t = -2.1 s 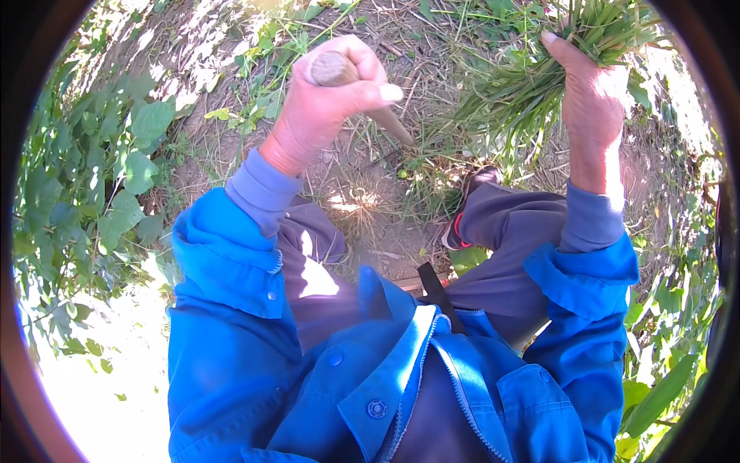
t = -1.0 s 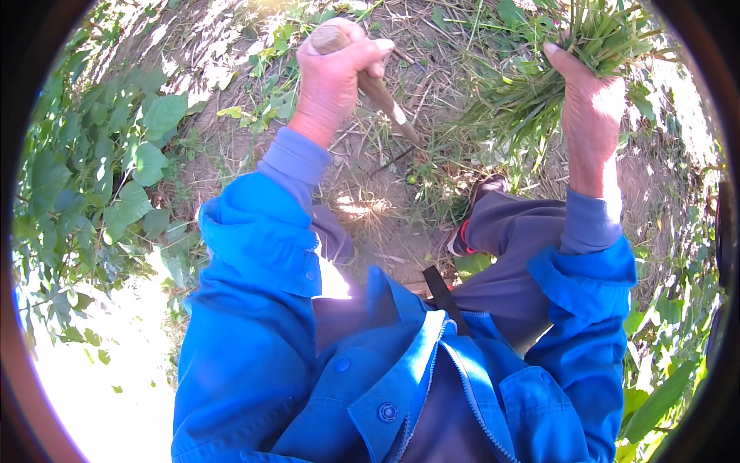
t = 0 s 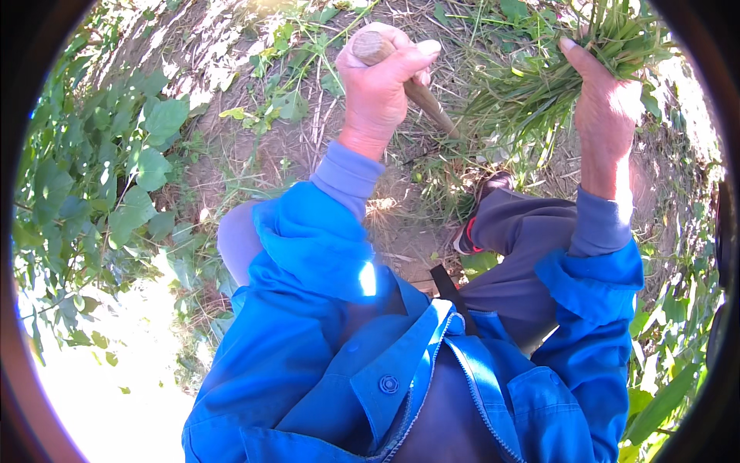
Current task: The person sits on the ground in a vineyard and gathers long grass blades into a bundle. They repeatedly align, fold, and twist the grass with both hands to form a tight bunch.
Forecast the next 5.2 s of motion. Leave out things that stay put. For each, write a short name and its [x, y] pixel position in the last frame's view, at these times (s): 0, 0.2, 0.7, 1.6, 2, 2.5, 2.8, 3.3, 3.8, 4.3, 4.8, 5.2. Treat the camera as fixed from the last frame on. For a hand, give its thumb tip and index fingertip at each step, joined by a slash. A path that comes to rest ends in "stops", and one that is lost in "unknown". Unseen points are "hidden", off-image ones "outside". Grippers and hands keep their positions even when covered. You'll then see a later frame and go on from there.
wooden-handled sickle: [424, 100] [425, 99] [408, 79] [385, 160] [365, 140] stops
bundle of long grass blades: [563, 78] [565, 77] [566, 76] [544, 72] [534, 61] [469, 83] [461, 98] [466, 107] [442, 129] [431, 121] [387, 93] [325, 77]
left hand: [424, 50]/[407, 47] [424, 47]/[408, 48] [386, 20]/[362, 24] [411, 232]/[415, 223] [452, 169]/[451, 131] [457, 124]/[428, 68] [447, 135]/[436, 108] [440, 146]/[441, 123] [428, 160]/[425, 139] [406, 145]/[407, 129] [375, 113]/[372, 100] [339, 98]/[340, 86]
right hand: [571, 41]/[589, 27] [573, 44]/[590, 28] [571, 43]/[578, 28] [544, 34]/[554, 18] [533, 36]/[549, 13] [467, 59]/[483, 34] [460, 64]/[473, 44] [488, 44]/[497, 34] [589, 32]/[585, 31] [604, 38]/[594, 33] [636, 58]/[627, 49] [674, 89]/[665, 83]

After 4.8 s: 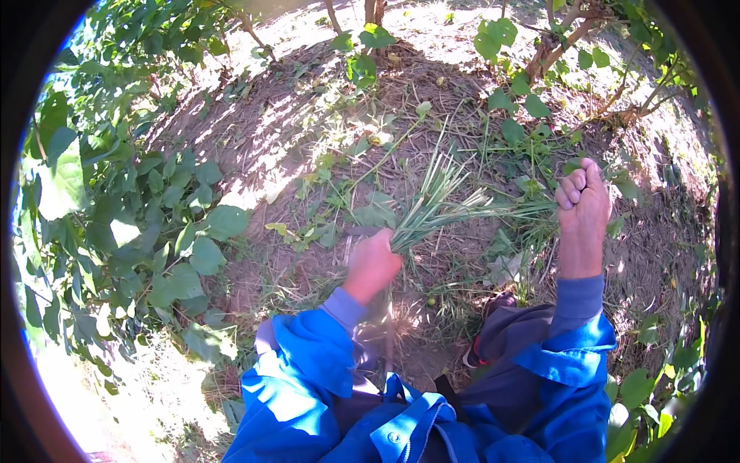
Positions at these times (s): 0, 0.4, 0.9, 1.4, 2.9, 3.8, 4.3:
bundle of long grass blades: [405, 235] [359, 218] [389, 227] [447, 246] [463, 251] [461, 256] [455, 270]
left hand: [395, 251]/[394, 240] [369, 237]/[370, 226] [402, 246]/[400, 230] [438, 278]/[429, 254] [455, 300]/[452, 273] [444, 254]/[434, 243] [448, 252]/[441, 248]
right hand: [593, 163]/[584, 159] [631, 170]/[622, 170] [470, 207]/[488, 175] [448, 211]/[447, 209] [479, 188]/[469, 188] [474, 197]/[469, 198] [454, 215]/[452, 211]

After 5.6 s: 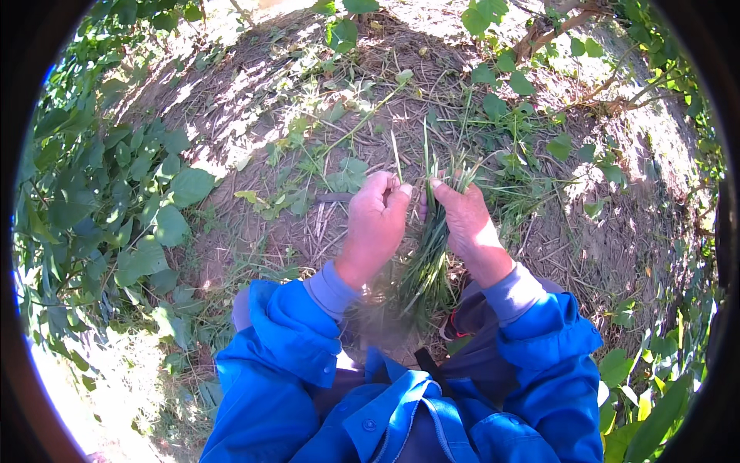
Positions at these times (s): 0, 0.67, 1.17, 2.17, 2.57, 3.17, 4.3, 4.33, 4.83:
left hand: [404, 190]/[396, 196] [430, 219]/[424, 219] [429, 214]/[420, 214] [427, 209]/[412, 218] [411, 191]/[402, 198] [412, 188]/[399, 202] [405, 186]/[400, 194] [405, 187]/[402, 193] [408, 189]/[399, 199]
right hand: [432, 180]/[433, 181] [438, 182]/[435, 179] [434, 186]/[431, 181] [432, 190]/[429, 188] [432, 188]/[430, 180] [436, 185]/[433, 179] [416, 203]/[408, 202] stops

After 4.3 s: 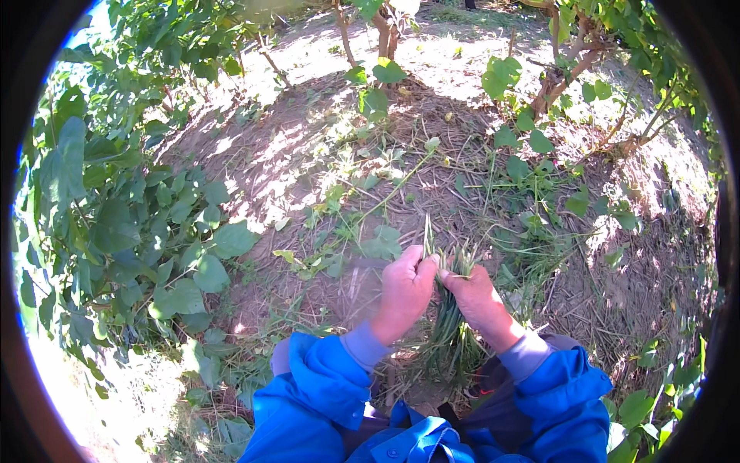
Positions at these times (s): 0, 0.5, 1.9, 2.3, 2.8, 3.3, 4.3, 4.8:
left hand: [432, 259]/[429, 264] [434, 261]/[427, 270] [421, 253]/[420, 263] [431, 255]/[427, 268] [435, 256]/[437, 264] [436, 259]/[439, 264] [422, 245]/[422, 259] [412, 241]/[417, 247]
right hand: [442, 272]/[435, 271] [442, 274]/[435, 275] [459, 251]/[457, 251] [450, 259]/[444, 264] [445, 265]/[439, 269] [443, 269]/[437, 269] [441, 275]/[430, 268] [438, 283]/[427, 275]

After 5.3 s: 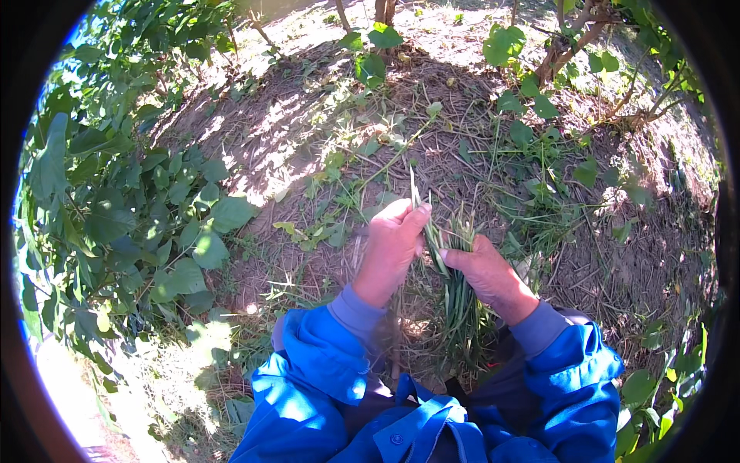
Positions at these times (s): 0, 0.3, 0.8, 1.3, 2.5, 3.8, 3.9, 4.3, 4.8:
bundle of long grass blades: [460, 292] [460, 291] [459, 293] [463, 287] [465, 286] [469, 281] [470, 281] [476, 276] [479, 272]
left hand: [425, 208]/[430, 215] [430, 208]/[433, 220] [430, 210]/[433, 222] [423, 211]/[429, 223] [434, 220]/[437, 229] [445, 223]/[448, 237] [446, 222]/[448, 237] [436, 217]/[445, 222] [375, 197]/[374, 187]
right hand: [443, 253]/[430, 243] [443, 253]/[430, 246] [443, 253]/[434, 252] [450, 240]/[443, 240] [447, 242]/[439, 233] [453, 243]/[452, 228] [452, 243]/[451, 225] [463, 230]/[467, 214] [467, 229]/[473, 213]

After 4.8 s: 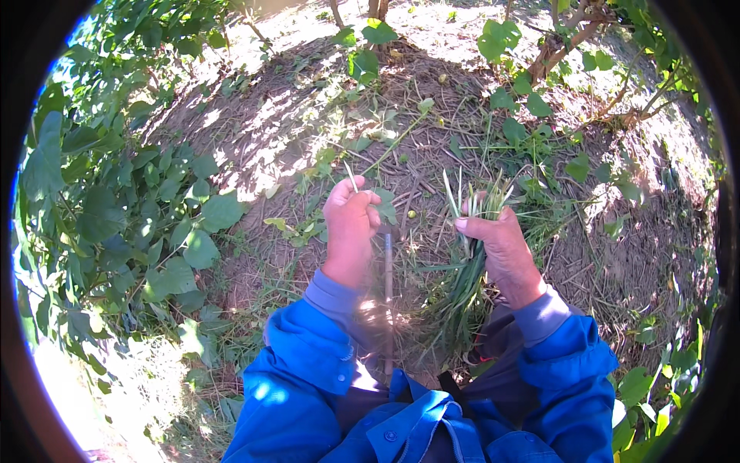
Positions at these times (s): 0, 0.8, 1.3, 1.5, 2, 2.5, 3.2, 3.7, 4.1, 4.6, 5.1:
bundle of long grass blades: [472, 266] [463, 272] [462, 276] [463, 276] [465, 267] [549, 224] [476, 249] [472, 258] [470, 254] [465, 259] [446, 257]
left hand: [367, 192]/[366, 181] [436, 215]/[444, 228] [437, 216]/[442, 225] [435, 216]/[441, 223] [402, 192]/[417, 195] [266, 163]/[276, 171] [434, 214]/[433, 225] [469, 251]/[471, 239] [479, 273]/[466, 241] [465, 284]/[456, 274] [449, 280]/[439, 269]
right hand: [460, 223]/[465, 207] [442, 242]/[440, 226] [442, 241]/[436, 232] [442, 242]/[435, 232] [453, 217]/[453, 216] [573, 165]/[572, 163] [487, 192]/[481, 190] [482, 196]/[473, 198] [485, 194]/[475, 195] [489, 186]/[471, 199] [590, 167]/[578, 179]

